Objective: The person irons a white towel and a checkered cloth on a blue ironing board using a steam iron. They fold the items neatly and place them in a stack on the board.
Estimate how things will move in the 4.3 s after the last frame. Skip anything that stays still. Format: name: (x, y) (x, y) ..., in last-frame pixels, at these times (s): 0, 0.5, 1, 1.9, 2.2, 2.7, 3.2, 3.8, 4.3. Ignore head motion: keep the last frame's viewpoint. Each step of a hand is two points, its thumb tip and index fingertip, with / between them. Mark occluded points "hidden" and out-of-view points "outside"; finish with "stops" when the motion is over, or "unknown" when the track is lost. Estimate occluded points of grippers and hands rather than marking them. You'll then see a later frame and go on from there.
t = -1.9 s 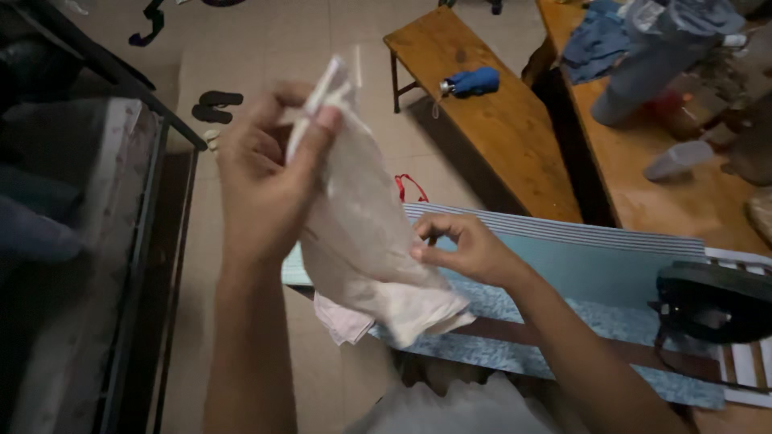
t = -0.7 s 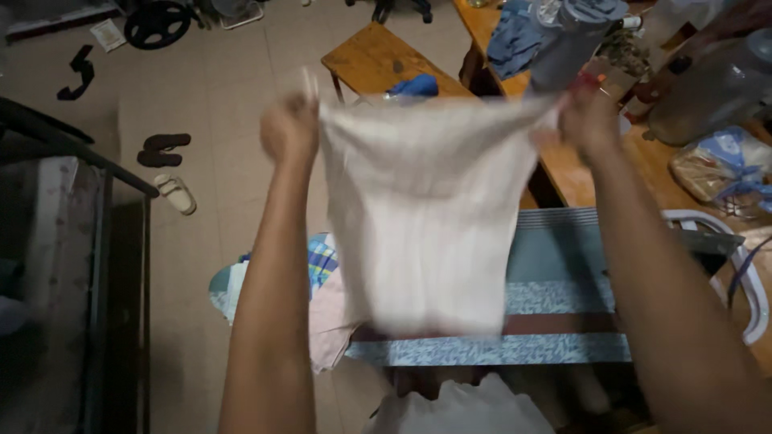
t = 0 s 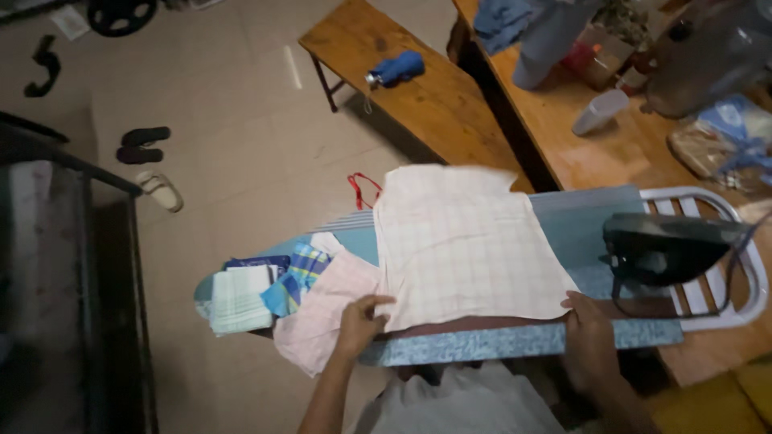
white cloth with pale pink checks: (464, 251) (466, 273) (476, 270) (461, 263) (463, 262) (458, 261) (460, 255) (465, 259) (480, 267)
black steam iron: (666, 247) (666, 247) (697, 259) (519, 303) (460, 312) (563, 288) (472, 285) (497, 291) (623, 272)
left hand: (385, 319)/(390, 301) (389, 342)/(384, 324) (391, 319)/(373, 320) (368, 308)/(365, 310) (371, 308)/(367, 312) (370, 306)/(366, 312) (370, 309)/(369, 312) (386, 313)/(373, 318) (421, 324)/(411, 333)
right hand: (575, 313)/(566, 305) (621, 315)/(654, 307) (681, 273)/(710, 247) (520, 325)/(521, 317) (452, 337)/(453, 331) (573, 298)/(576, 289) (475, 296)/(479, 290) (492, 297)/(497, 291) (621, 258)/(637, 247)

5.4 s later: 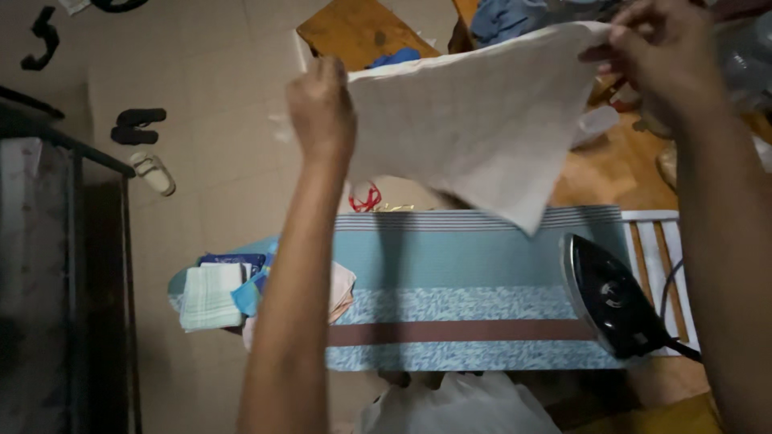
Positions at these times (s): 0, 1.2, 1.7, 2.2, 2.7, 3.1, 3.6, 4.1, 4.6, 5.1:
white cloth with pale pink checks: (476, 121) (460, 290) (459, 287) (450, 279) (450, 281) (452, 283) stops
black steam iron: (612, 298) (614, 312) (580, 323) (519, 319) (556, 345) (483, 345) (421, 348) (527, 319) (415, 321) (426, 348)
left hand: (334, 91)/(342, 83) (374, 336)/(346, 322) (363, 314)/(355, 311) (338, 320)/(338, 324) (332, 318)/(332, 321) (336, 317)/(335, 319) (341, 313)/(338, 316) (343, 312)/(340, 316) (346, 321)/(335, 316) (338, 354)/(329, 344)
right hand: (616, 36)/(614, 38) (606, 297)/(629, 293) (562, 318)/(592, 314) (496, 336)/(528, 325) (543, 364)/(571, 350) (466, 372)/(495, 353) (396, 381)/(425, 354) (510, 314)/(548, 317) (395, 334)/(428, 318) (404, 372)/(433, 354)

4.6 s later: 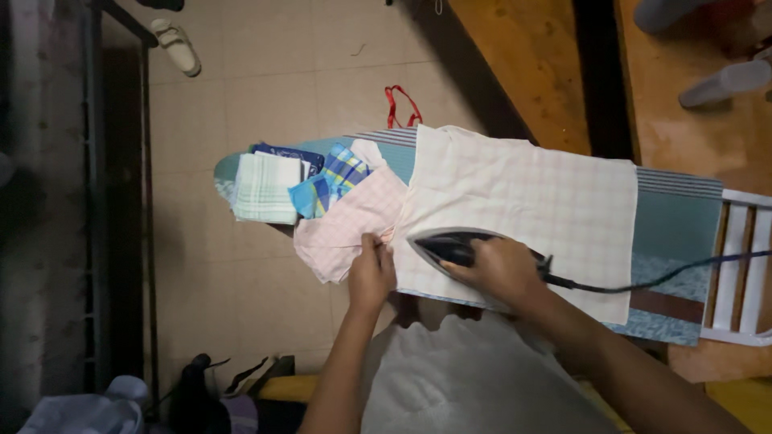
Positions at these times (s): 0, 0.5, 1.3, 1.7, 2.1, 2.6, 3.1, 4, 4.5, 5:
white cloth with pale pink checks: (519, 223) (515, 227) (551, 244) (568, 210) (619, 107) (601, 116) (512, 245) (512, 241) (506, 230) (502, 230)
black steam iron: (476, 258) (480, 287) (718, 287) (718, 287) (718, 287) (718, 287) (718, 287) (645, 282) (593, 285) (602, 303)
left hand: (389, 246)/(378, 239) (374, 277)/(367, 266) (480, 307)/(466, 304) (491, 243)/(500, 192) outside (438, 78)/(441, 80) (414, 309)/(430, 301) (413, 258)/(401, 266) (398, 258)/(390, 260) (387, 254)/(382, 254)
right hand: (444, 268)/(479, 259) (446, 307)/(477, 295) (603, 281)/(642, 256) (571, 248)/(561, 228) outside (736, 162)/(733, 133) (616, 321)/(601, 308) (605, 268)/(635, 263) (547, 303)/(572, 283) (566, 323)/(593, 305)

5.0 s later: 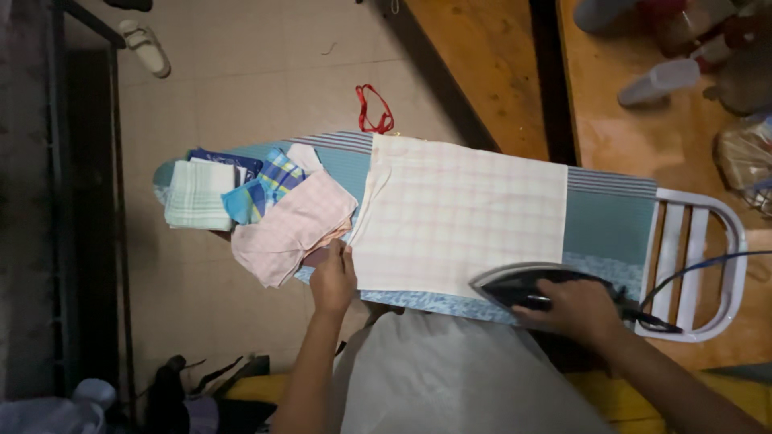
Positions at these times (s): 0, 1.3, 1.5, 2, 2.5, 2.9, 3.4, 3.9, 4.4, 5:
white cloth with pale pink checks: (461, 223) (462, 220) (463, 223) (470, 226) (466, 229) (467, 232) (470, 233) (495, 236) (595, 262) (530, 34)
black steam iron: (545, 293) (421, 268) (498, 273) (517, 252) (448, 214) (444, 267) (615, 266) (660, 265) stops
left hand: (349, 249)/(345, 248) (320, 258)/(317, 259) (336, 248)/(331, 247) (382, 195)/(374, 194) (370, 194)/(359, 188) (365, 192)/(361, 186) (372, 205)/(367, 205) (486, 315)/(484, 280) (587, 249)/(578, 161) outside
right hand: (519, 313)/(547, 295) (386, 291)/(416, 273) (468, 288)/(495, 276) (495, 258)/(528, 250) (420, 221)/(455, 212) (409, 289)/(437, 275) (598, 230)/(630, 251) (485, 318)/(481, 275) (593, 218)/(576, 179) outside

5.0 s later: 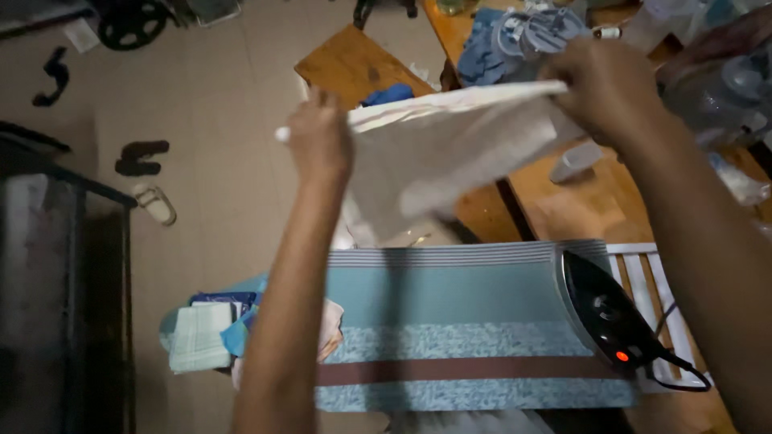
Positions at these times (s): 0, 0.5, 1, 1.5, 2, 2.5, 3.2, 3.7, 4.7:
white cloth with pale pink checks: (440, 151) (436, 296) (422, 312) (436, 303) (436, 302) (436, 305) (442, 316) (436, 305) (434, 290)
black steam iron: (604, 310) (604, 310) (604, 310) (604, 310) (604, 310) (604, 310) (602, 313) (553, 300) (419, 292)
left hand: (331, 115)/(334, 110) (342, 341)/(346, 330) (354, 328)/(348, 325) (343, 279)/(334, 259) (341, 280)/(327, 263) (416, 390)/(422, 363) (355, 342)/(343, 324) (342, 301)/(330, 298) (356, 354)/(339, 355)
right hand: (553, 99)/(544, 82) (535, 341)/(517, 324) (473, 265)/(484, 255) (522, 240)/(528, 236) (538, 255)/(538, 236) (534, 370)/(525, 359) (596, 295)/(622, 289) (541, 280)/(563, 276) (413, 311)/(442, 290)

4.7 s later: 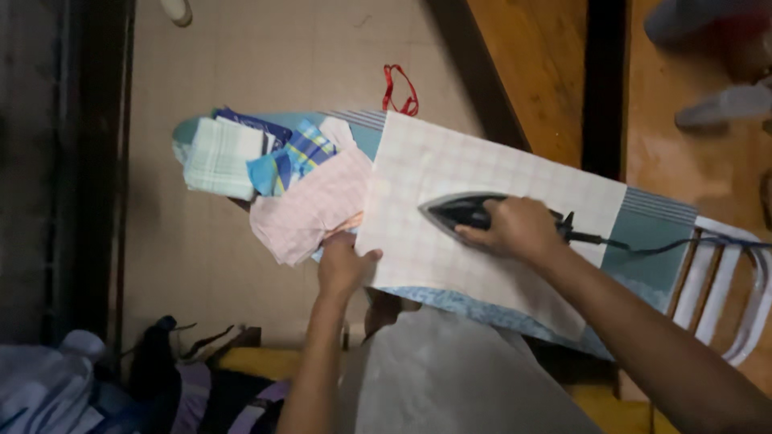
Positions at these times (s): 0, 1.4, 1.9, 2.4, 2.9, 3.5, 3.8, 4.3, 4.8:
white cloth with pale pink checks: (485, 223) (474, 220) (481, 222) (478, 233) (483, 241) (481, 244) (478, 240) (489, 250) (483, 243)
black steam iron: (492, 221) (536, 297) (437, 292) (522, 254) (605, 256) (613, 282) (605, 329) (600, 373) (589, 352)
left hand: (380, 254)/(361, 248) (346, 252)/(335, 256) (351, 254)/(341, 256) (349, 261)/(340, 263) (497, 344)/(508, 338) (537, 353)/(539, 350) (527, 371)/(528, 368) (381, 267)/(357, 242) (353, 255)/(346, 250)
right hand: (460, 236)/(499, 227) (508, 286)/(544, 287) (398, 317)/(435, 305) (482, 254)/(513, 252) (566, 244)/(609, 244) (562, 271)/(603, 266) (549, 327)/(587, 321) (546, 382)/(577, 373) (544, 342)/(578, 339)

